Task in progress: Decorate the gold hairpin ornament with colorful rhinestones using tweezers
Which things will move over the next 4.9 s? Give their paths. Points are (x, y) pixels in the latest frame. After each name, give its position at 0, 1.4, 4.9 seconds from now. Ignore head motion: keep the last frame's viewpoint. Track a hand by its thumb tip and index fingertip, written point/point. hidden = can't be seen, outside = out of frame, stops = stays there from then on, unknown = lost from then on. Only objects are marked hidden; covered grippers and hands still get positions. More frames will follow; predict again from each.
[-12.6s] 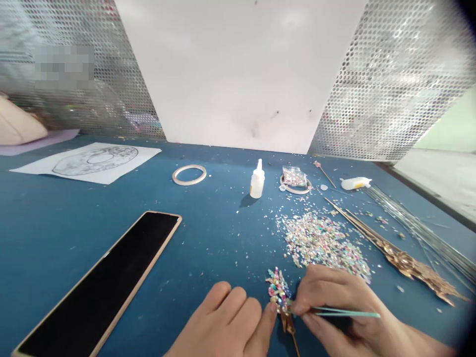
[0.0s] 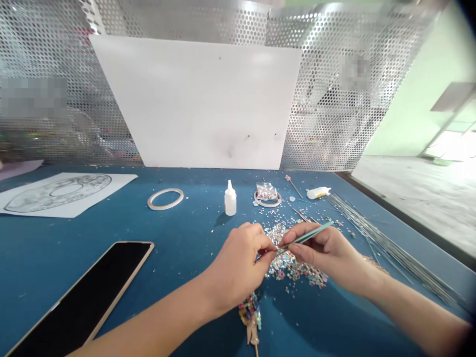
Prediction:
teal tweezers: (306, 236) (307, 230) (292, 256)
left hand: (274, 251)/(276, 264) (276, 246)/(270, 255) unknown
right hand: (289, 247)/(285, 249) (289, 238)/(287, 243) (280, 265)/(272, 266)

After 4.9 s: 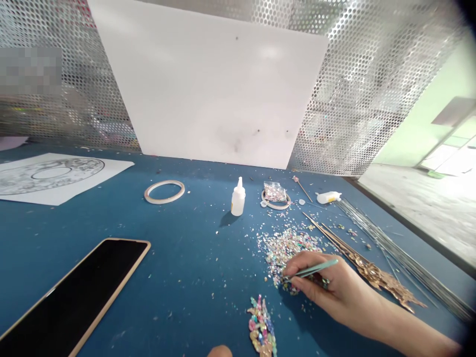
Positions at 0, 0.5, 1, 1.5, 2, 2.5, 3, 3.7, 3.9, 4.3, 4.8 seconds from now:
teal tweezers: (312, 270) (313, 261) (323, 250) (330, 251) (332, 240) (328, 246) (318, 241) (316, 246) (317, 248) (316, 242) (322, 240)
right hand: (297, 279)/(288, 279) (298, 272)/(289, 273) (304, 258)/(296, 257) (310, 258)/(303, 253) (311, 244)/(305, 243) (307, 253)/(301, 252) (313, 248)/(310, 264) (300, 259)/(303, 261) (301, 260)/(306, 263) (300, 254)/(310, 265) (306, 252)/(314, 262)

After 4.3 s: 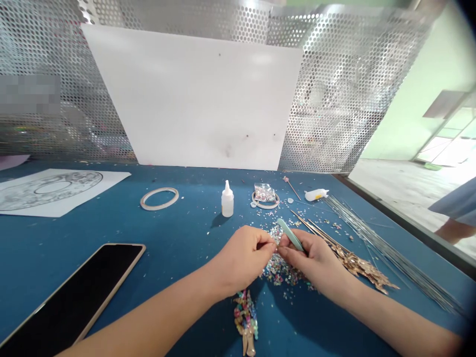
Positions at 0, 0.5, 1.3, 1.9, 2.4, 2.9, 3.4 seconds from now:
teal tweezers: (292, 236) (295, 233) (296, 236) (295, 236) (295, 237) (294, 245) (296, 238)
left hand: (282, 246)/(269, 263) (271, 237)/(259, 246) (264, 242)/(274, 247) (275, 240)/(270, 254) (271, 234)/(262, 245) (281, 251)/(280, 267) (278, 245)/(273, 260)
right hand: (278, 247)/(287, 256) (281, 244)/(289, 253) (281, 248)/(290, 257) (281, 247)/(288, 255) (282, 250)/(288, 257) (282, 257)/(285, 261) (283, 246)/(281, 252)

